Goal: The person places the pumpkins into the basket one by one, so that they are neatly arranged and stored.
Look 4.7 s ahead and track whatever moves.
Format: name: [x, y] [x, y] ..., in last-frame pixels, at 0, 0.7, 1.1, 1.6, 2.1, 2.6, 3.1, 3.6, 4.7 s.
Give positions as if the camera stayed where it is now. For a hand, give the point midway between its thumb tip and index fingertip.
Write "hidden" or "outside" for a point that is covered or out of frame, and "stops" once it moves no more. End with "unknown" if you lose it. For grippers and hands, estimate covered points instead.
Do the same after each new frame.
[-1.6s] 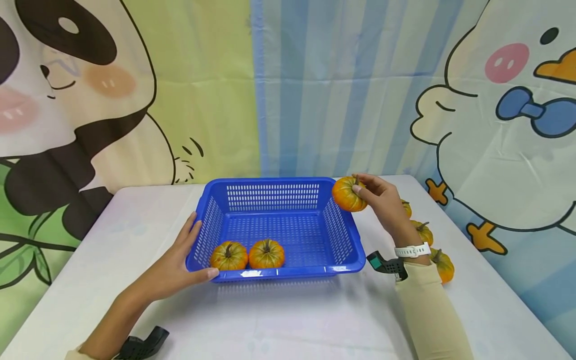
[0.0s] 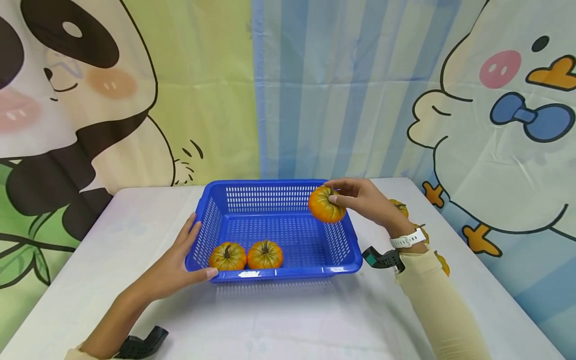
small orange pumpkin: [327, 205] [313, 212] [306, 218] [306, 236] [304, 247] [303, 256] stops
right hand: [326, 193] [308, 201] [300, 209] [298, 227] [294, 240] [294, 248] [296, 249] [296, 246] [314, 216]

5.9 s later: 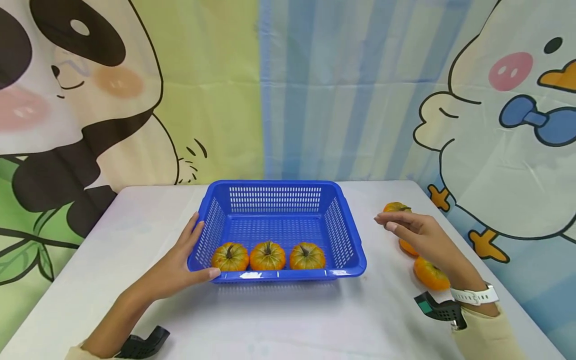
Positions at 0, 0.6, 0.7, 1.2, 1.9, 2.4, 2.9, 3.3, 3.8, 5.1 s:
small orange pumpkin: [433, 273] [433, 273] [433, 273] [433, 273] [437, 274] [435, 274] [432, 269] [418, 256] [394, 249] [346, 223]
right hand: [381, 223] [431, 235] [438, 237] [459, 247] [442, 258] [438, 261] [434, 255] [419, 244] [395, 235] [345, 209]

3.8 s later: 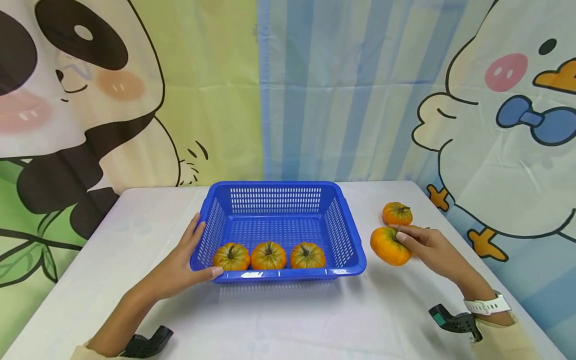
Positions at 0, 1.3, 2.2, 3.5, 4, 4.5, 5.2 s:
small orange pumpkin: [391, 246] [344, 222] [316, 205] [268, 191] [254, 189] [247, 197] [238, 212]
right hand: [394, 234] [345, 209] [317, 191] [267, 179] [253, 175] [242, 184] [231, 202]

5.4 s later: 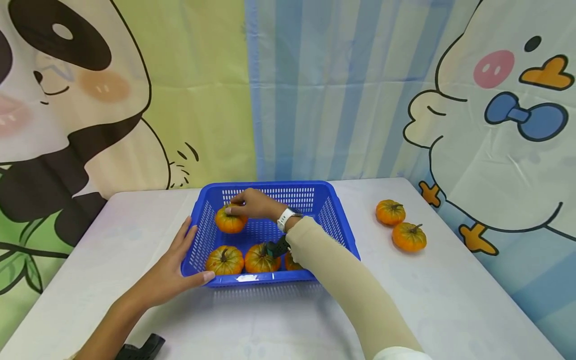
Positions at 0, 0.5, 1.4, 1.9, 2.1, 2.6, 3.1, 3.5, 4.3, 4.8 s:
small orange pumpkin: [231, 220] [231, 230] stops
right hand: [224, 210] [224, 221] [226, 229] [225, 226] [224, 218] [229, 189] [252, 169] [269, 170] [298, 184] [320, 187]

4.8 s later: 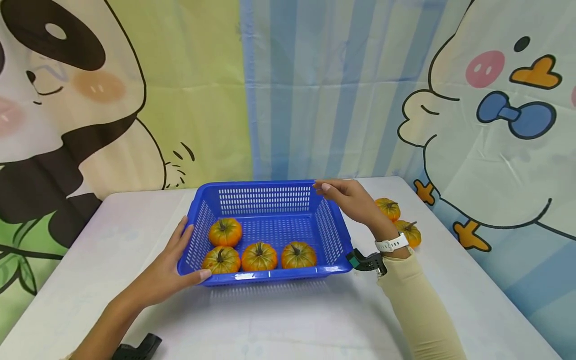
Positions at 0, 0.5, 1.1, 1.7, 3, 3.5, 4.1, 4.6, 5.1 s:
small orange pumpkin: [409, 234] [409, 234] [409, 234] [409, 234] [405, 236] [405, 236] [405, 233] [401, 220] [384, 213]
right hand: [316, 186] [344, 185] [379, 196] [414, 203] [409, 228] [407, 226] [408, 223] [403, 210] [387, 202]

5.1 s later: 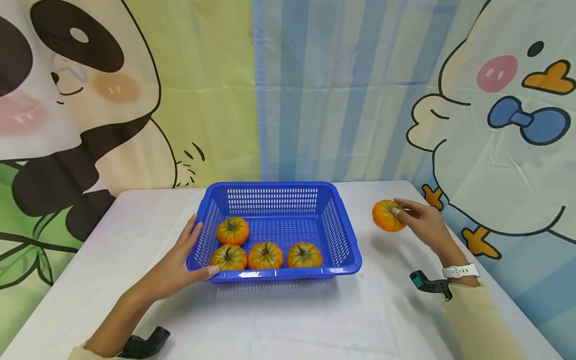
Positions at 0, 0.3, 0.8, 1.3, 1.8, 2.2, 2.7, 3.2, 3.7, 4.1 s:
small orange pumpkin: [390, 215] [383, 210] [371, 202] [354, 197] [329, 194] [310, 192] [293, 189] [280, 193] [272, 203] [272, 211]
right hand: [394, 206] [387, 201] [375, 192] [355, 187] [330, 184] [310, 181] [290, 179] [276, 183] [267, 194] [265, 203]

